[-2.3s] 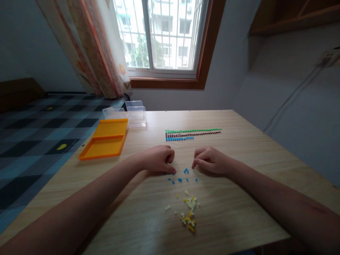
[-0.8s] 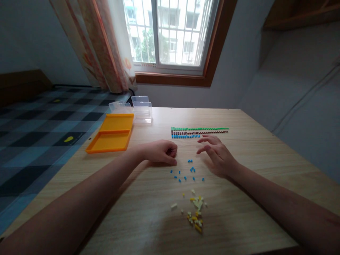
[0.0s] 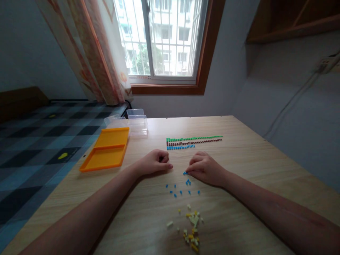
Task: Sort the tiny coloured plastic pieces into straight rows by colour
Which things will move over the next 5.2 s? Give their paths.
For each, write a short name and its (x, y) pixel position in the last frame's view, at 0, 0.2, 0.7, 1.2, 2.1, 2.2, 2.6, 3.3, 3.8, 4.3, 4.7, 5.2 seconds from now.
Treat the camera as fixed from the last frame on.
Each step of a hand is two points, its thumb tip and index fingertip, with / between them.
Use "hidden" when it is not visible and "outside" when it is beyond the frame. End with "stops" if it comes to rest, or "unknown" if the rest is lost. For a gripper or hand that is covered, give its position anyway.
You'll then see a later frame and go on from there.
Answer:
small blue plastic piece: (186, 173) (189, 171) (197, 147) stops
small blue plastic piece: (184, 174) (184, 174) (184, 174) (184, 174) (186, 173) (187, 171) (199, 144) (199, 145) stops
small blue plastic piece: (167, 186) (167, 186) (167, 186) (167, 186) (167, 186) (167, 186) (167, 186) (167, 186) (168, 185) (170, 186) (169, 182) (177, 174)
small blue plastic piece: (175, 186) (175, 186) (175, 186) (175, 186) (175, 186) (175, 186) (175, 186) (175, 186) (175, 186) (175, 186) (176, 185) (188, 174)
right hand: (188, 173)/(187, 174) (191, 170)/(191, 172) (199, 148)/(197, 149) (198, 146)/(196, 147) (188, 174)/(185, 176) (189, 169)/(189, 170) (202, 145)/(201, 145) (200, 146)/(199, 146) (192, 161)/(190, 163) (182, 191)/(180, 192) (182, 188)/(177, 187) (190, 174)/(188, 176)

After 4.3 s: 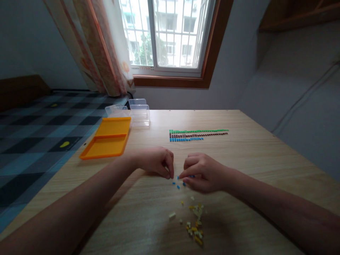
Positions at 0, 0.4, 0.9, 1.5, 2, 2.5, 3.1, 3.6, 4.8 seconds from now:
small blue plastic piece: (172, 177) (170, 173) (180, 166) hidden hidden hidden hidden hidden hidden
small blue plastic piece: (178, 177) (178, 176) (191, 166) hidden hidden hidden hidden hidden hidden
small blue plastic piece: (190, 175) (190, 175) (190, 175) (190, 174) (184, 170) (178, 167) stops
small blue plastic piece: (191, 173) (191, 173) (191, 173) (192, 172) (190, 167) (181, 166) stops
left hand: (169, 179)/(174, 181) (167, 175)/(171, 176) (176, 166)/(179, 167) (187, 175)/(191, 178) (182, 175)/(185, 177) (168, 168)/(172, 172) (170, 162)/(173, 166) (169, 165)/(171, 167) (170, 182)/(173, 181)
right hand: (185, 182)/(182, 183) (184, 180)/(179, 179) (193, 166)/(191, 168) (195, 172)/(191, 173) (194, 167)/(190, 169) (188, 166)/(184, 167) (186, 165)/(183, 166) (185, 165)/(182, 166) (187, 169)/(183, 170)

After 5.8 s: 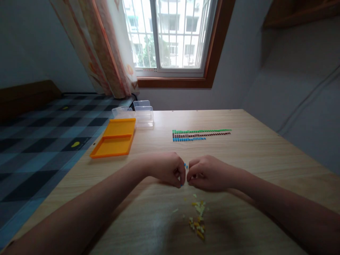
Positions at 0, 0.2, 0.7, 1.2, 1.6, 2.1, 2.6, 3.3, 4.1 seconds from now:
small blue plastic piece: (176, 181) (176, 181) (176, 181) (178, 181) (184, 172) stops
small blue plastic piece: (182, 185) (183, 185) (187, 174) stops
small blue plastic piece: (188, 182) (191, 176) (195, 163) hidden hidden hidden hidden hidden hidden
left hand: (176, 185)/(182, 188) (177, 183)/(183, 187) (183, 171)/(184, 176) (175, 179)/(178, 181) (180, 172)/(183, 176) (180, 151)/(178, 154) (177, 148)/(175, 153) stops
right hand: (194, 181)/(190, 184) (197, 175)/(193, 178) (199, 163)/(195, 166) (199, 167)/(194, 170) (194, 165)/(190, 168) (195, 168)/(191, 170) (212, 147)/(210, 150) (212, 140)/(208, 141) (208, 139)/(204, 139)

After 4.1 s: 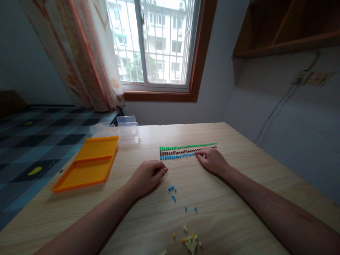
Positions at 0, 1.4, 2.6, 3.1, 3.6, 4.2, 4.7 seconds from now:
right hand: (198, 155)/(194, 155) (198, 162)/(197, 165) (199, 154)/(196, 156) stops

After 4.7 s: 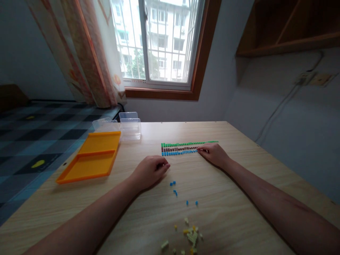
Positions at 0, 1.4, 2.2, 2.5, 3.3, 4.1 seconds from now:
small blue plastic piece: (174, 183) (179, 180) (200, 150) stops
left hand: (168, 166)/(166, 172) (172, 175)/(163, 179) (171, 171)/(160, 178) stops
right hand: (199, 151)/(197, 151) (180, 181)/(178, 183) (202, 151)/(200, 151) stops

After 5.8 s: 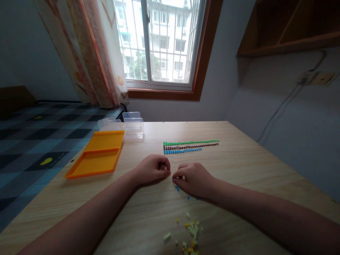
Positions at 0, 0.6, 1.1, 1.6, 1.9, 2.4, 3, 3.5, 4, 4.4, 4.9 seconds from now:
small blue plastic piece: (173, 181) (208, 153) (203, 149) stops
small blue plastic piece: (176, 187) (176, 187) (176, 187) (176, 187) (176, 187) (176, 187) (176, 187) (176, 187) (177, 189) (194, 175) (208, 149)
small blue plastic piece: (178, 190) (178, 190) (178, 190) (178, 190) (178, 190) (178, 190) (178, 190) (178, 190) (178, 191) (194, 176) (208, 150)
right hand: (175, 180)/(174, 182) (209, 153)/(208, 155) (205, 149)/(203, 150) (205, 150)/(202, 151) (205, 149)/(202, 150) (205, 149)/(202, 150) (206, 149)/(203, 150) (186, 189)/(180, 190) (180, 191)/(180, 194) (198, 176)/(197, 179) (209, 150)/(209, 152)

